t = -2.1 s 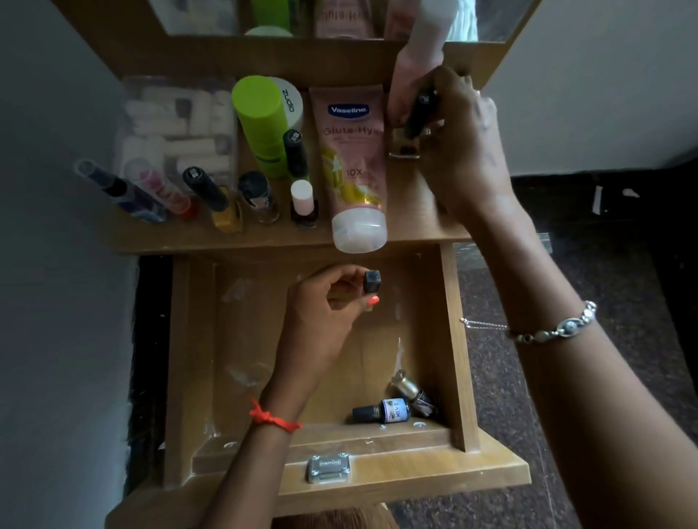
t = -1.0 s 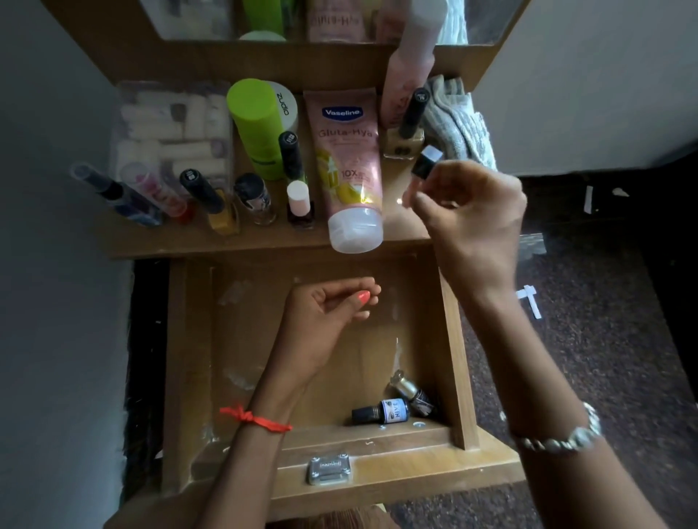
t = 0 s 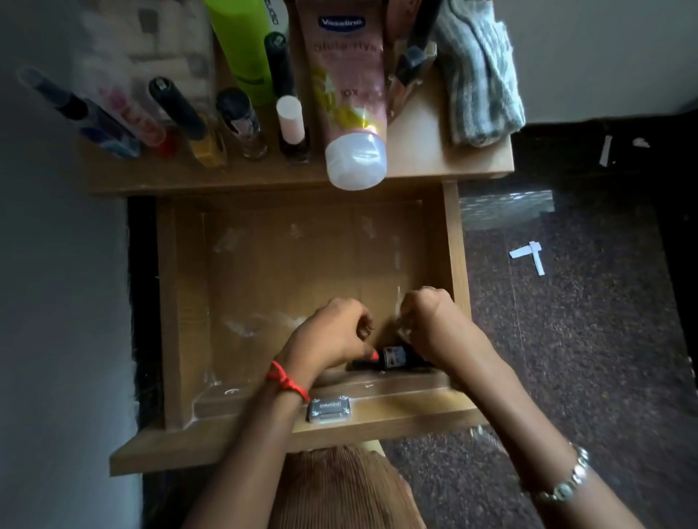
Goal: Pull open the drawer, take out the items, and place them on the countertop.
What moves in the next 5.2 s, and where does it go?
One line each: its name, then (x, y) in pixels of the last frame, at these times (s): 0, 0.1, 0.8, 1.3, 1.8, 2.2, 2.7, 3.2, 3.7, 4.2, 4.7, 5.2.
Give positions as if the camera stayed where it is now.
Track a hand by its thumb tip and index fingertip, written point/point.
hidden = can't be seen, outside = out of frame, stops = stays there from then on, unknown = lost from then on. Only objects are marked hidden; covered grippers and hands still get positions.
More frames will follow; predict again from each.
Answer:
nail polish with silver cap: (404, 330) (404, 333) (405, 289) (447, 160) (414, 99) (412, 105) stops
black nail polish with blue label: (386, 358) (389, 360) (374, 306) (374, 245) (362, 238) (361, 239) (383, 271) (469, 94) (449, 83) stops
grey striped cloth: (480, 74) (480, 74) (480, 74) (480, 74) (480, 74) (480, 74) (480, 74) (480, 74) (480, 74) (480, 74) (480, 55) (528, 97)
left hand: (375, 353)/(373, 332) (372, 363)/(370, 343) (378, 308)/(378, 298) (379, 244)/(380, 238) (375, 242)/(374, 227) (375, 243)/(375, 228) (384, 272)/(382, 243) (375, 259)/(378, 248) (360, 260)/(368, 256) (351, 273)/(356, 263) (342, 265)/(348, 255) (357, 270)/(365, 260)
right hand: (405, 326)/(403, 315) (407, 328)/(402, 316) (401, 282)/(390, 263) (433, 178)/(451, 145) (400, 109)/(419, 78) (437, 172)/(438, 147) (368, 285)/(376, 260) (457, 99)/(466, 84) (453, 95)/(462, 68) (532, 47)/(542, 24) (466, 48)/(499, 29) (515, 118)/(530, 84)

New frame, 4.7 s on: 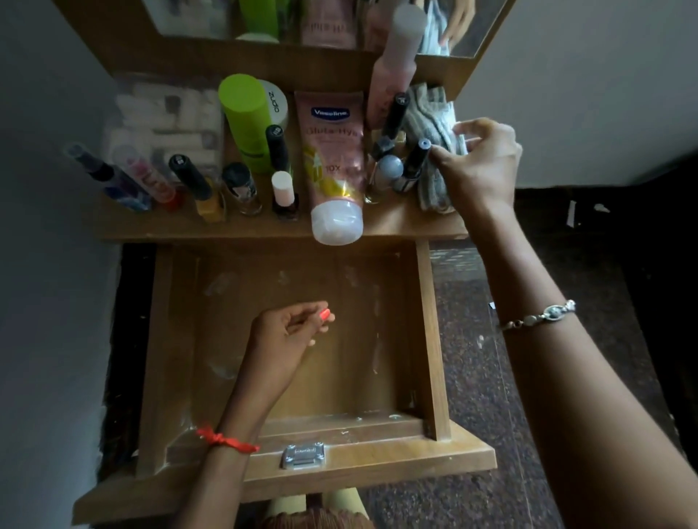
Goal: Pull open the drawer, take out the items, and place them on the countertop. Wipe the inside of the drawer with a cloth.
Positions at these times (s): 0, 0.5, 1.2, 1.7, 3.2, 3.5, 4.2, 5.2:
grey striped cloth: (434, 147) (470, 180) (259, 323) (198, 282) (268, 287) (214, 296) (206, 307) (258, 396)
left hand: (323, 309)/(329, 300) (337, 315)/(345, 306) (210, 332)/(218, 293) (211, 353)/(178, 288) (188, 345)/(172, 292) (174, 344)/(166, 288) (166, 343)/(166, 290) (170, 340)/(168, 292)
right hand: (429, 135)/(456, 123) (470, 191)/(481, 165) (272, 327)/(271, 307) (211, 310)/(197, 275) (313, 289)/(277, 253) (273, 305)/(225, 269) (240, 315)/(217, 285) (290, 378)/(275, 393)

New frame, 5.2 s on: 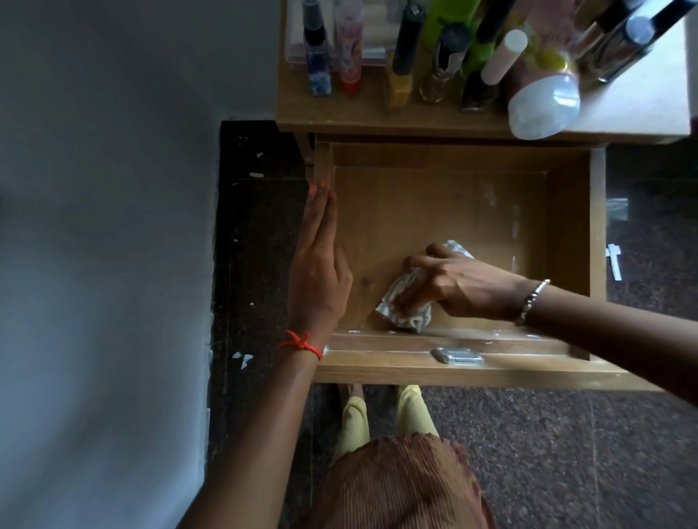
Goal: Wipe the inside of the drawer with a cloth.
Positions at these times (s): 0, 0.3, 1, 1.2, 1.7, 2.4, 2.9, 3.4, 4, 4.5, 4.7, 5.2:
grey striped cloth: (412, 297) (370, 297) (413, 275) (415, 188) (432, 306) (517, 186) (508, 181) (474, 257) (473, 312) (529, 240) (519, 282) (436, 280)
left hand: (329, 236)/(328, 189) (329, 236)/(326, 189) (326, 236)/(327, 191) (329, 235)/(328, 190) (331, 234)/(330, 186) (342, 235)/(333, 187) (342, 234)/(332, 189) (342, 234)/(333, 187) (341, 229)/(332, 183) (338, 230)/(332, 182) (337, 229)/(331, 181) (343, 222)/(331, 180)
right hand: (433, 286)/(406, 302) (378, 288)/(344, 303) (444, 279)/(410, 275) (439, 197)/(415, 178) (445, 328)/(420, 305) (523, 214)/(512, 209) (525, 196)/(522, 170) (505, 255)/(489, 240) (503, 316)/(475, 302) (542, 246)/(536, 236) (526, 280)/(525, 269) (450, 299)/(447, 279)

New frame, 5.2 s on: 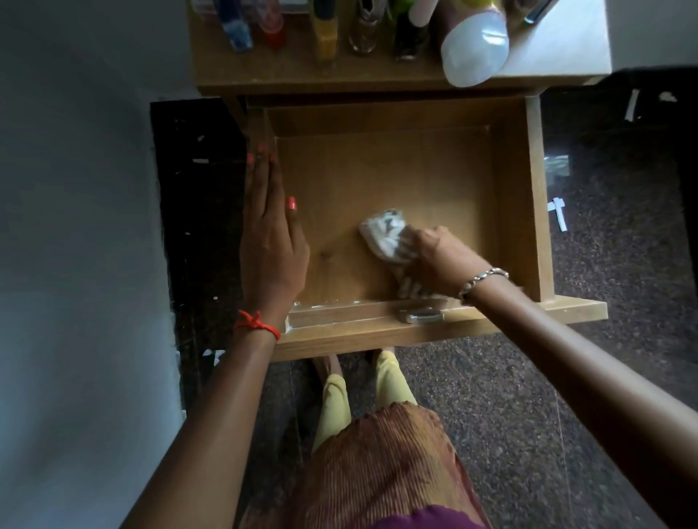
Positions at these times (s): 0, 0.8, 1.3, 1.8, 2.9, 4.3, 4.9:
grey striped cloth: (393, 244) (466, 270) (324, 202) (304, 221) (460, 142) (688, 57) outside
right hand: (408, 262)/(403, 243) (481, 261)/(483, 253) (319, 176)/(317, 183) (299, 217)/(293, 208) (495, 175)/(504, 178) outside outside

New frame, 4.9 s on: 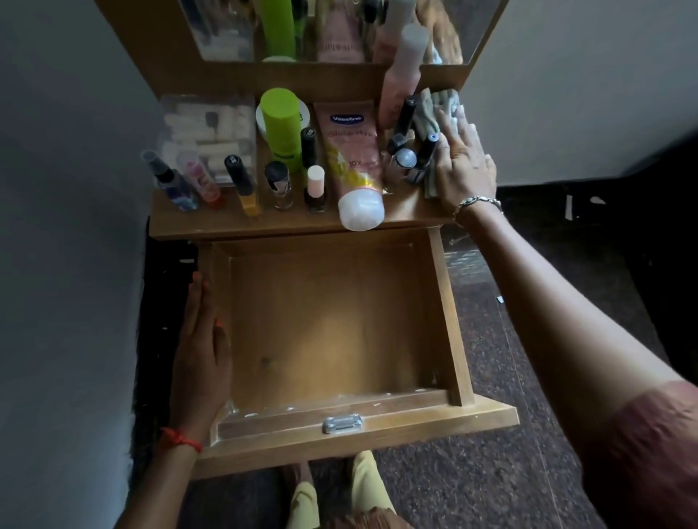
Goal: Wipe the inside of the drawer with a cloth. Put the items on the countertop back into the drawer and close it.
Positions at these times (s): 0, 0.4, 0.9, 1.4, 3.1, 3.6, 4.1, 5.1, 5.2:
grey striped cloth: (437, 125) (443, 152) stops
wooden drawer: (332, 338) (332, 338) (334, 330) (336, 323) (329, 318) stops
pink Vaseline lotion tube: (353, 163) (353, 163) (353, 163) (353, 163) hidden (325, 279) (291, 252) (246, 252) (246, 252)
dark nail polish with white cap: (315, 188) (315, 188) (315, 188) (315, 188) (315, 188) (315, 188) (315, 188) (312, 229) (285, 268)
left hand: (219, 318)/(207, 274) (225, 319)/(208, 273) (328, 482)/(331, 405) (304, 452)/(334, 402) (318, 281)/(322, 260) (252, 277)/(256, 264) (278, 292)/(266, 253) (224, 283)/(230, 254) (211, 279)/(217, 255)
right hand: (442, 132)/(442, 106) (477, 147)/(500, 112) (370, 448)/(350, 410) (370, 421)/(345, 397) unknown

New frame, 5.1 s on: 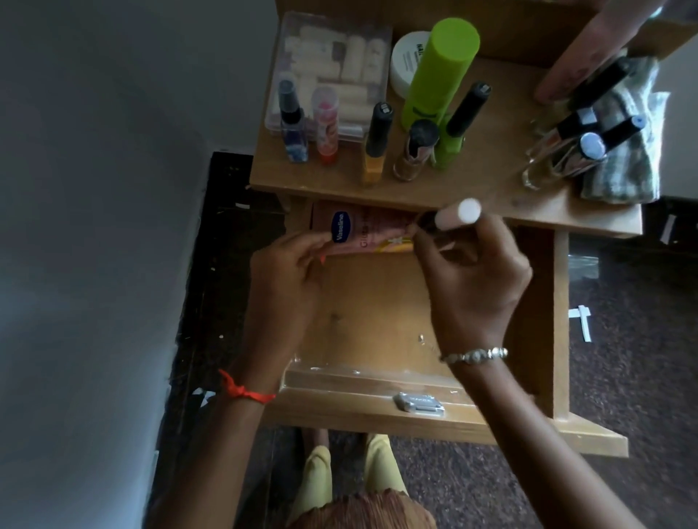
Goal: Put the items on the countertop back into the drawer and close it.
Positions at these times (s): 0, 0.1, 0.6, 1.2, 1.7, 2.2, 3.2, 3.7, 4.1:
dark nail polish with white cap: (448, 217) (397, 254) (314, 261) stops
glitter nail polish with wide black cap: (416, 149) (416, 149) (416, 149) (416, 149) (431, 172) (340, 259) (334, 259) stops
yellow nail polish with black cap: (377, 143) (377, 143) (377, 143) (377, 143) (377, 143) (377, 143) (399, 162) (379, 268) (350, 296)
small blue spray bottle: (292, 121) (292, 121) (292, 121) (292, 121) (292, 121) (292, 121) (292, 121) (289, 221) (326, 301)
left hand: (318, 254)/(329, 223) (304, 248)/(315, 221) (294, 250)/(304, 223) (296, 257)/(302, 224) (297, 256)/(302, 221) (295, 251)/(301, 223) (313, 149)/(265, 98) (311, 236)/(290, 200) (328, 309)/(326, 285)
right hand: (416, 228)/(441, 220) (373, 264)/(392, 249) (315, 259)/(316, 251) (393, 190)/(429, 169) (411, 181)/(438, 168) (334, 264)/(339, 254) (377, 173)/(389, 171) (365, 281)/(370, 258) (352, 309)/(344, 292)

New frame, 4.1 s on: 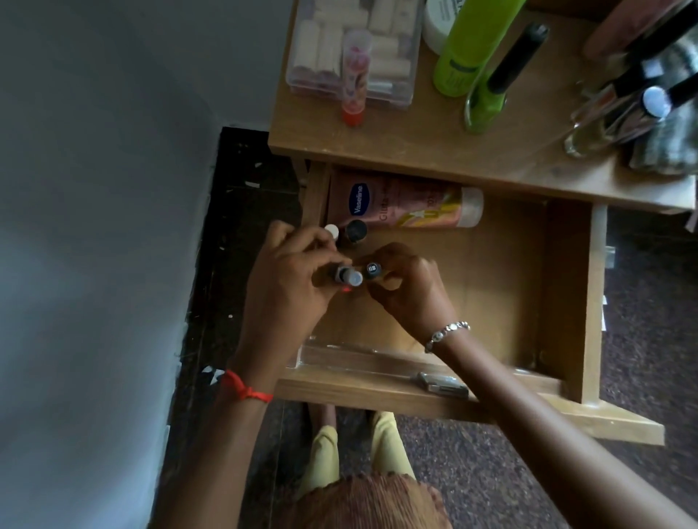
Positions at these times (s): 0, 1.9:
yellow nail polish with black cap: (372, 272) (361, 258)
small blue spray bottle: (346, 276) (334, 258)
green nail polish with black cap: (503, 80) (495, 114)
left hand: (348, 284)/(346, 259) (374, 93)/(362, 96)
right hand: (371, 286)/(363, 268) (460, 122)/(485, 112)

